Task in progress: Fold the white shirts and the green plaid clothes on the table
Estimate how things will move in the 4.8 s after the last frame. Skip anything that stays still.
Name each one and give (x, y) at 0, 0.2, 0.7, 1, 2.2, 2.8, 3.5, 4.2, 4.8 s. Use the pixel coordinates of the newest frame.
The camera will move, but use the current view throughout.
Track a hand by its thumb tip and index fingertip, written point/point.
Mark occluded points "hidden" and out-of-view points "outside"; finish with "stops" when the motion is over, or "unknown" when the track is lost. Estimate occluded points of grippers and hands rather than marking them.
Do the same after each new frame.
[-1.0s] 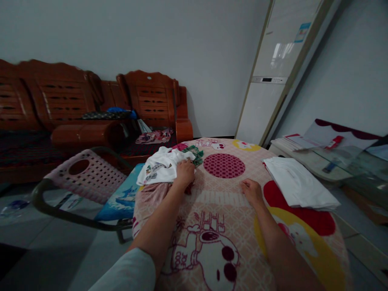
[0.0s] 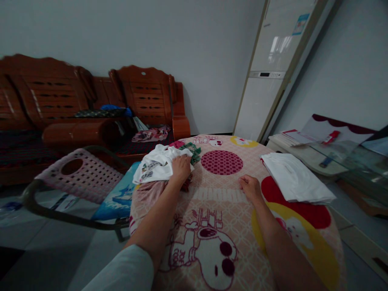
white T-shirt with printed graphic: (159, 164) (160, 164) (161, 165) (172, 166) (200, 163) (222, 169) (220, 168) (224, 170) (228, 177)
left hand: (187, 163)/(190, 161) (190, 166)/(189, 163) (196, 161)/(196, 163) (225, 175)/(224, 178) (229, 180)/(237, 171) (208, 183)/(216, 168) (190, 169)/(196, 156) (213, 176)/(217, 178) (229, 190)/(229, 194)
right hand: (240, 179)/(239, 183) (240, 179)/(239, 183) (239, 179)/(239, 183) (237, 176)/(234, 179) (260, 170)/(262, 168) (245, 177)/(249, 172) (250, 180)/(252, 169) (249, 178)/(254, 165) (247, 179)/(242, 172)

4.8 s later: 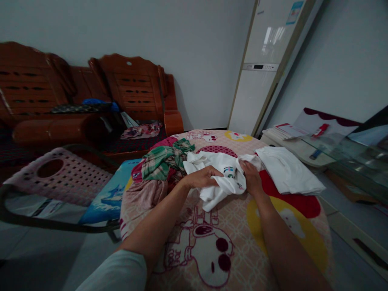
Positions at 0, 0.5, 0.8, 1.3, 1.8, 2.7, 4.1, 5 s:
white T-shirt with printed graphic: (222, 173) (226, 171) (224, 171) (251, 185) (235, 171) (223, 174) (221, 170) (225, 170)
left hand: (224, 186)/(224, 190) (216, 174)/(214, 179) (211, 164)/(211, 161) (236, 183)/(239, 189) (207, 154)/(205, 159) (204, 170)/(208, 167) (193, 165)/(189, 166) (205, 182)/(202, 179)
right hand: (241, 173)/(237, 166) (261, 164)/(259, 159) (258, 163)/(254, 159) (287, 154)/(281, 150) (267, 149)/(263, 140) (253, 175)/(252, 173) (251, 171)/(254, 174) (252, 185)/(252, 181)

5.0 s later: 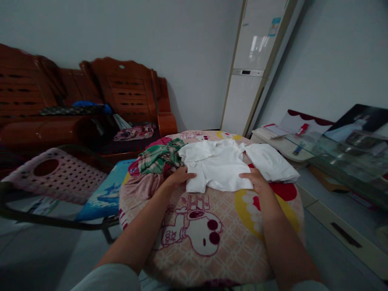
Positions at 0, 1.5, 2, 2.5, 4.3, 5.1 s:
white T-shirt with printed graphic: (216, 164) (224, 177) (222, 175) (222, 174) (224, 177) (224, 177)
left hand: (197, 176)/(195, 173) (197, 161)/(197, 161) (190, 144)/(190, 138) unknown
right hand: (239, 177)/(240, 173) (232, 175)/(231, 176) (231, 175)/(230, 177) (220, 183)/(219, 184) (206, 193)/(208, 195) (209, 195)/(204, 189)

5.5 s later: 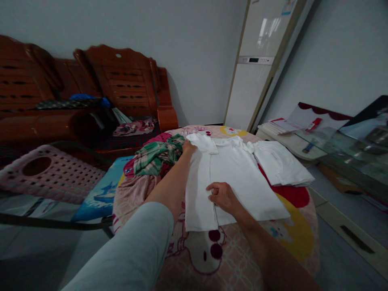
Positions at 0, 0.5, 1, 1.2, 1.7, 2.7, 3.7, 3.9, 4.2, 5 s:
left hand: (195, 147)/(193, 141) (189, 145)/(191, 138) (205, 151)/(207, 149) (203, 145)/(203, 143) (202, 149)/(203, 143) (204, 169)/(204, 160) (224, 172)/(225, 163) stops
right hand: (211, 198)/(206, 192) (212, 199)/(206, 193) (213, 198)/(206, 192) (215, 196)/(208, 190) (216, 199)/(209, 187) (192, 225)/(185, 215) (269, 176)/(266, 177) unknown

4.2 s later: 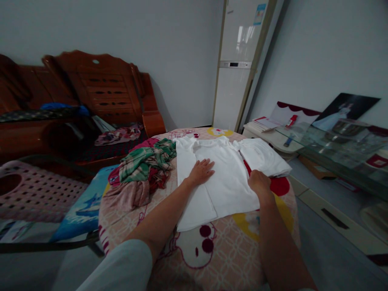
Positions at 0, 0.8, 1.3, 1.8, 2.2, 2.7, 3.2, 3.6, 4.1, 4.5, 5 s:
white T-shirt with printed graphic: (217, 179) (215, 179) (210, 173) (213, 180) (207, 180) (207, 180) (206, 182) (205, 181) (206, 175) stops
left hand: (213, 171)/(214, 163) (214, 171)/(214, 163) (240, 161)/(239, 159) (219, 145)/(221, 139) (208, 155)/(210, 144) (209, 146)/(212, 139) (212, 140)/(211, 138) (208, 143)/(208, 135) (212, 192)/(223, 188) (226, 204)/(237, 201) (214, 184)/(220, 176)
right hand: (253, 177)/(252, 177) (243, 170)/(241, 171) (234, 183)/(228, 181) (234, 185)/(227, 179) (225, 193)/(216, 187) (217, 181)/(216, 182) (217, 186)/(215, 179) (221, 181)/(219, 177) (239, 175)/(236, 178) (239, 174)/(236, 176) (234, 173)/(234, 177)

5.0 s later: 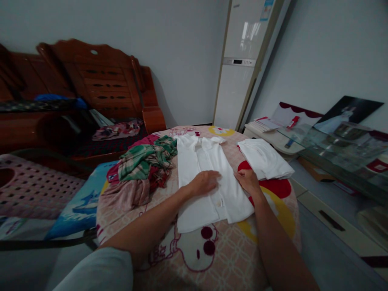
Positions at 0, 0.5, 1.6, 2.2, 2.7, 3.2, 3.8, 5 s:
left hand: (216, 184)/(222, 176) (207, 153)/(209, 149) (210, 156)/(210, 151) (195, 147)/(198, 145) (176, 159)/(180, 154) (195, 160)/(197, 155) (176, 160)/(178, 161) (180, 166)/(179, 161)
right hand: (235, 173)/(235, 178) (236, 162)/(233, 167) (224, 146)/(223, 144) (218, 174)/(219, 165) (205, 183)/(204, 174) (205, 184)/(204, 174) (208, 181)/(204, 175) (225, 178)/(224, 178)

